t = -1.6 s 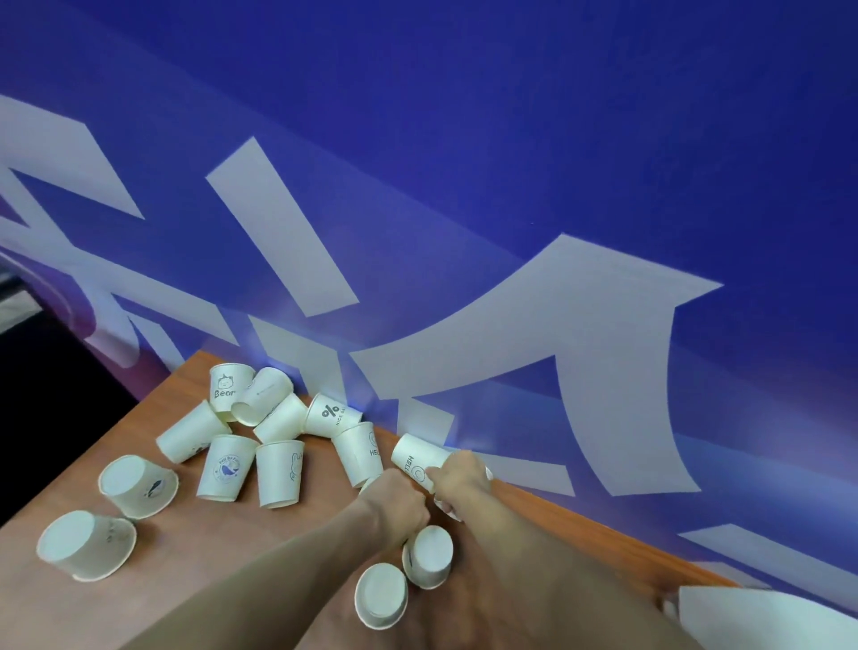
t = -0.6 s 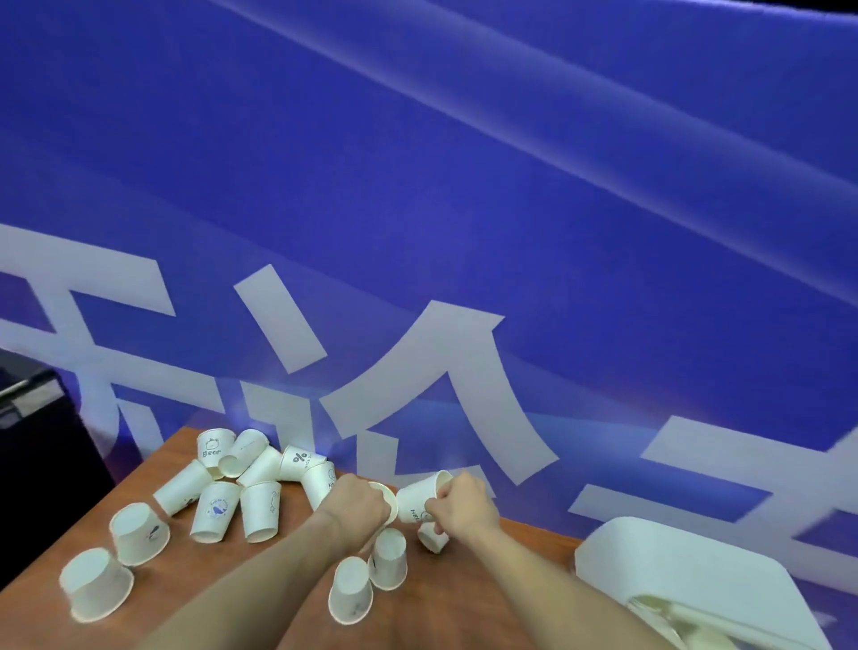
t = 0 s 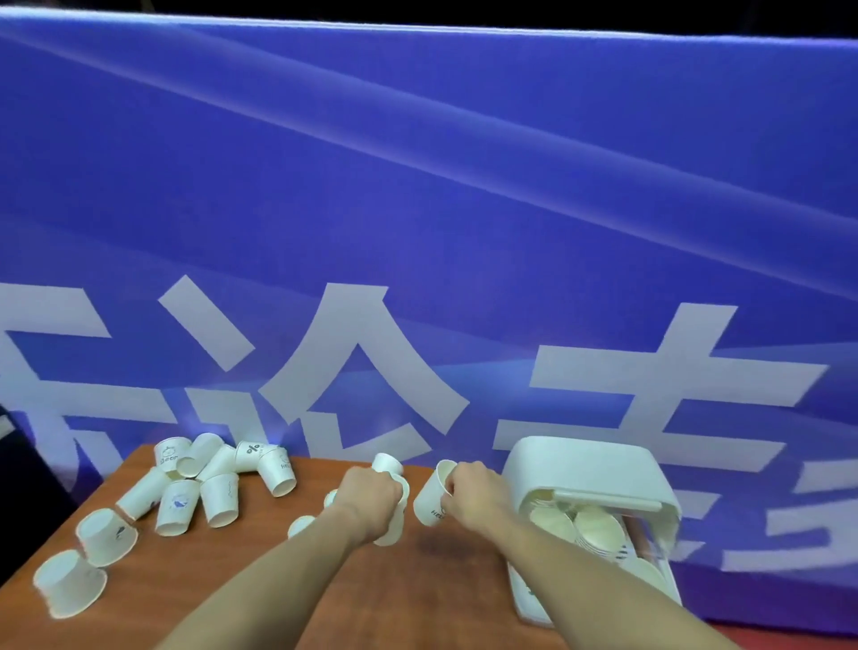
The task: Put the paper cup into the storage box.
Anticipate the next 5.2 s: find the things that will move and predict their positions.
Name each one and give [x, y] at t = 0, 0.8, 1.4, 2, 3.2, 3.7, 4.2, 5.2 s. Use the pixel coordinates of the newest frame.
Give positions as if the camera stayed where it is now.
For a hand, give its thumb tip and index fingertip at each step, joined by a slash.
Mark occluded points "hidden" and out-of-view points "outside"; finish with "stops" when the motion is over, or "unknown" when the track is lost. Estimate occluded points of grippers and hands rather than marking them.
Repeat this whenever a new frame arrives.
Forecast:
white paper cup: [394, 511] [649, 560] [670, 558] [658, 586] hidden hidden hidden hidden
white paper cup with black print: [434, 495] [708, 570] [758, 581] [712, 558] hidden hidden hidden hidden
white paper cup with line drawing: [300, 528] [300, 528] [300, 528] [300, 528] [300, 528] [300, 528] [300, 528] [307, 559]
white paper cup with round blue logo: [331, 500] [331, 500] [331, 500] [331, 500] [331, 500] [331, 500] [331, 500] [333, 523]
left hand: [382, 499]/[380, 499] [642, 544]/[624, 541] [668, 567]/[650, 568] [652, 593]/[629, 581] [556, 557]/[540, 550] [389, 521]/[372, 512] [292, 498]/[278, 494] [334, 537]/[315, 505]
right hand: [450, 496]/[454, 496] [724, 576]/[748, 587] [779, 594]/[789, 605] [729, 575]/[729, 584] [638, 552]/[627, 546] [476, 488]/[475, 483] [368, 466]/[371, 464] [318, 499]/[324, 492]

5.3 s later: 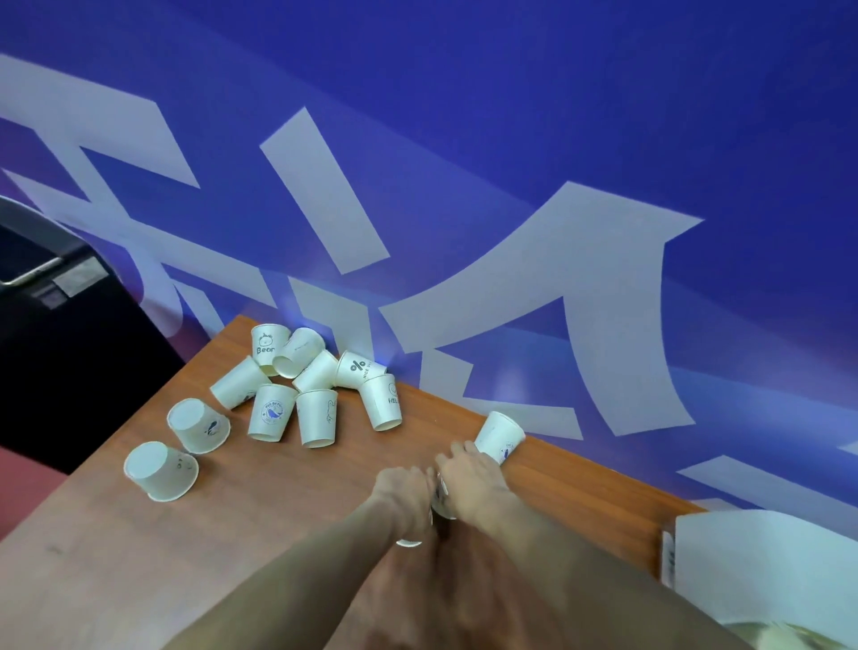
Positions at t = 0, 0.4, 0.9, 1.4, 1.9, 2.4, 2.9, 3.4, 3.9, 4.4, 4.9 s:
white paper cup with line drawing: [410, 532] [420, 517] [443, 488] [505, 546] [582, 594] outside outside outside outside outside hidden
white paper cup with round blue logo: [442, 497] [450, 489] [493, 469] [560, 522] [634, 576] outside outside outside outside outside outside
left hand: [439, 525]/[426, 479] [424, 505]/[425, 466] [447, 490]/[421, 446] [520, 561]/[503, 525] [566, 589]/[556, 588] outside outside outside outside outside outside
right hand: [437, 477]/[444, 468] [460, 495]/[465, 459] [478, 511]/[513, 438] [566, 546]/[592, 535] [672, 640]/outside outside outside outside outside outside outside

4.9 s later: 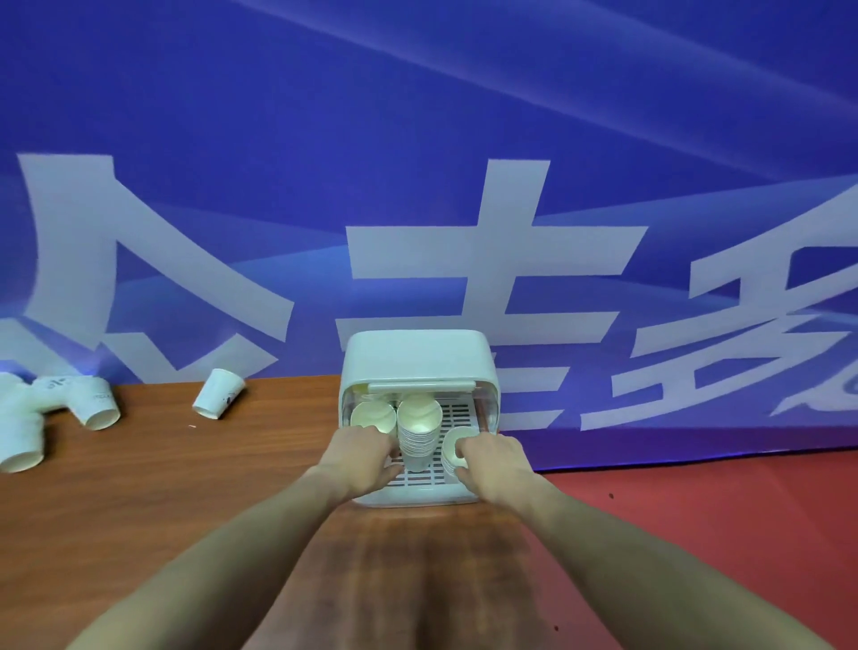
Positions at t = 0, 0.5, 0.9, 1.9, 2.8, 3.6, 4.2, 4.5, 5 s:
white paper cup with black lettering: [92, 402] [92, 402] [92, 402] [97, 404] [118, 405] [126, 384] [228, 372] [297, 376] [431, 401]
white paper cup with blue mark: [219, 393] [219, 393] [219, 393] [217, 396] [238, 410] [217, 378] [279, 370] [349, 379] [475, 411]
left hand: [403, 460]/[391, 448] [272, 411]/[263, 397] [133, 385]/[130, 373] [60, 381]/[56, 384] [98, 390]/[80, 377] [100, 372]/[97, 372] [204, 366]/[207, 364] [281, 370]/[280, 368] [424, 394]/[420, 390]
right hand: [461, 459]/[466, 451] [328, 394]/[339, 397] [183, 366]/[202, 366] [165, 357]/[182, 354] [198, 379]/[217, 372] [181, 364]/[193, 364] [255, 365]/[268, 372] [337, 379]/[348, 388] [481, 414]/[491, 426]

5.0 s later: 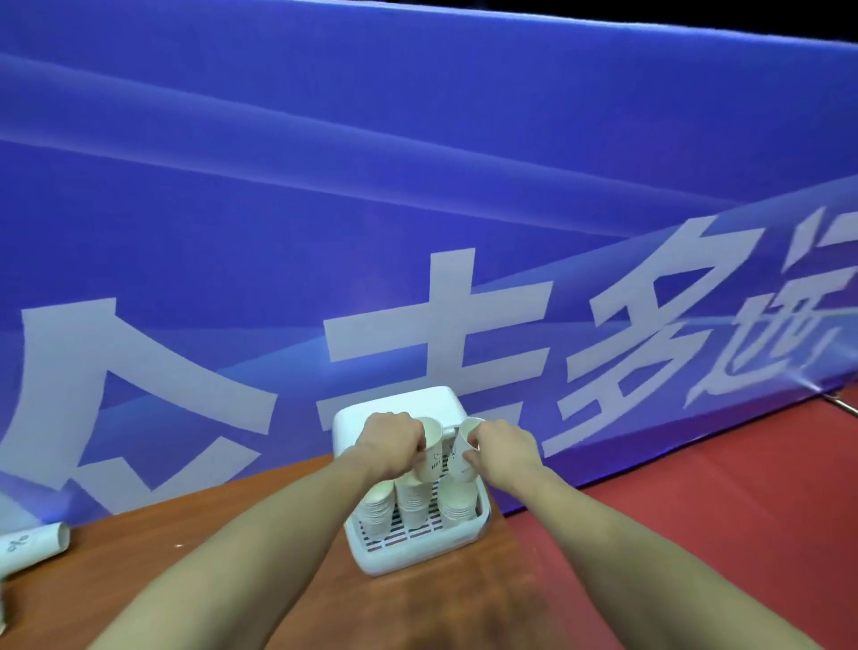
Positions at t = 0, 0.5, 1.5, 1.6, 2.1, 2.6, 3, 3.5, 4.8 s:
white paper cup with black lettering: [428, 450] [472, 469] [464, 485] [464, 485] hidden hidden hidden hidden hidden
white paper cup with blue mark: [464, 450] [512, 467] [468, 443] [464, 448] [457, 486] stops
left hand: [421, 445]/[415, 443] [462, 469]/[451, 466] [426, 463]/[414, 458] [419, 466]/[408, 461] [425, 498]/[413, 496] [427, 453]/[414, 440] [328, 445]/[310, 440] [94, 517]/[76, 519] outside
right hand: [471, 449]/[482, 456] [518, 466]/[526, 471] [474, 443]/[482, 449] [470, 447]/[477, 453] [466, 491]/[471, 488] [459, 443]/[464, 441] [369, 426]/[384, 422] [165, 485]/[191, 476] outside

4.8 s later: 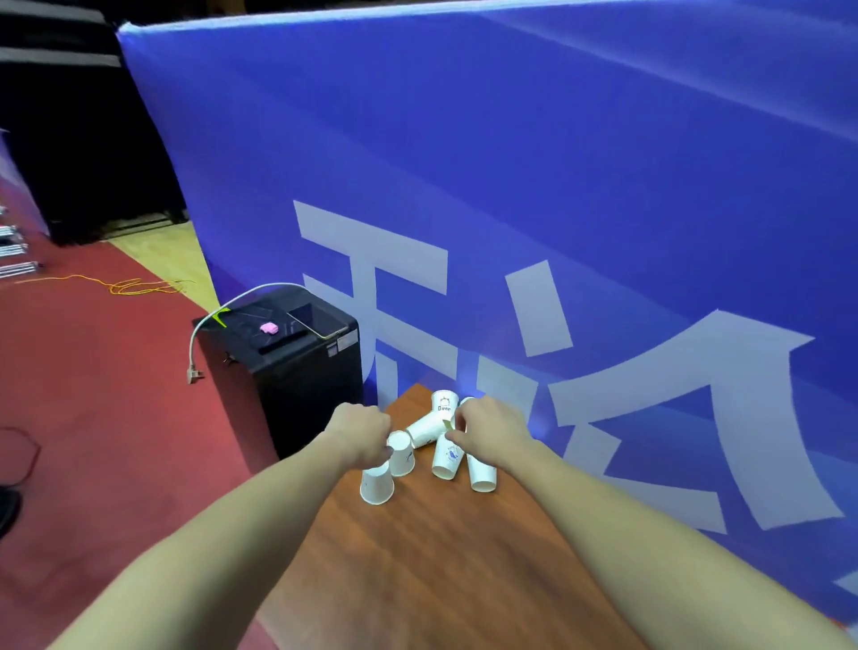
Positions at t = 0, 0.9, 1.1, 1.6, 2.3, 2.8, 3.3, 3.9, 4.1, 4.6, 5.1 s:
white paper cup with smiley face: [377, 482] [374, 483] [374, 482] [392, 460] [451, 438] [581, 531] outside outside outside outside outside
white paper cup with blue emblem: [399, 453] [397, 451] [397, 456] [402, 427] [492, 433] [629, 562] outside outside outside outside outside
left hand: [390, 444]/[376, 439] [378, 460]/[371, 445] [378, 446]/[374, 432] [383, 446]/[385, 425] [439, 454]/[459, 400] [575, 543]/[561, 538] outside outside outside outside outside
right hand: [448, 427]/[460, 425] [401, 430]/[399, 417] [399, 427]/[397, 420] [398, 426]/[406, 404] [470, 451]/[512, 398] [633, 573]/[658, 566] outside outside outside outside outside

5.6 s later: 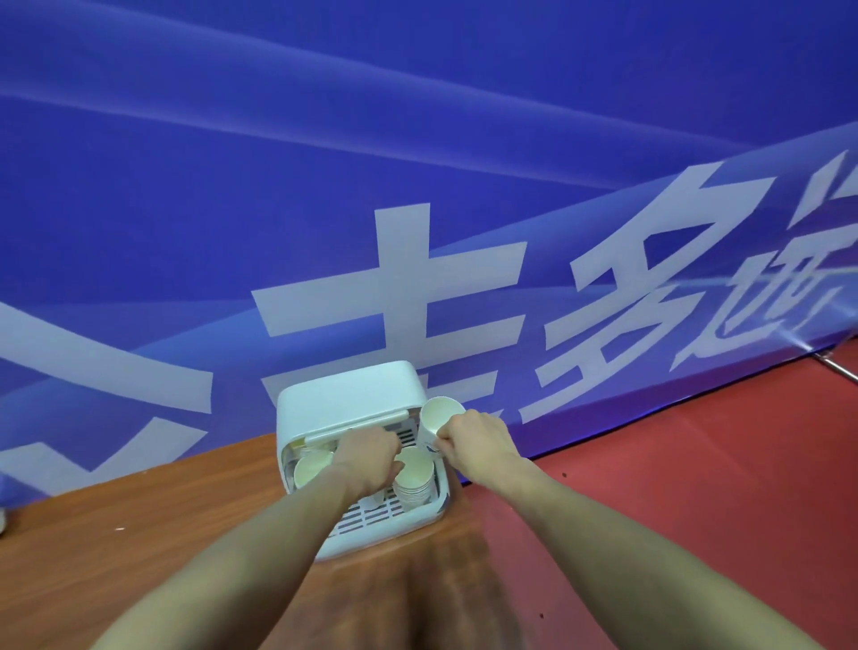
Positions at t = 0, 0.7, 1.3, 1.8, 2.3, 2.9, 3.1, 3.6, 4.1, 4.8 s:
white paper cup with blue emblem: [437, 422] [406, 459] [405, 465] [410, 464] [411, 462] [400, 438] [394, 435] hidden hidden hidden
stack of white paper cups: [414, 480] [414, 480] [414, 480] [414, 477] [414, 477] [402, 452] [395, 447] [390, 445] hidden hidden
left hand: [401, 458]/[389, 451] [352, 477]/[341, 485] [371, 466]/[364, 454] [390, 467]/[384, 489] [399, 471]/[406, 487] [409, 463]/[422, 454] [405, 454]/[421, 447] [402, 449]/[409, 442] [393, 443]/[415, 449] [148, 467]/[145, 501]
right hand: [440, 431]/[452, 442] [423, 472]/[423, 475] [416, 457]/[423, 452] [420, 463]/[433, 469] [427, 471]/[424, 473] [408, 443]/[408, 446] [400, 437]/[399, 444] [399, 429]/[399, 427] [399, 447]/[396, 451] [213, 460]/[226, 473]

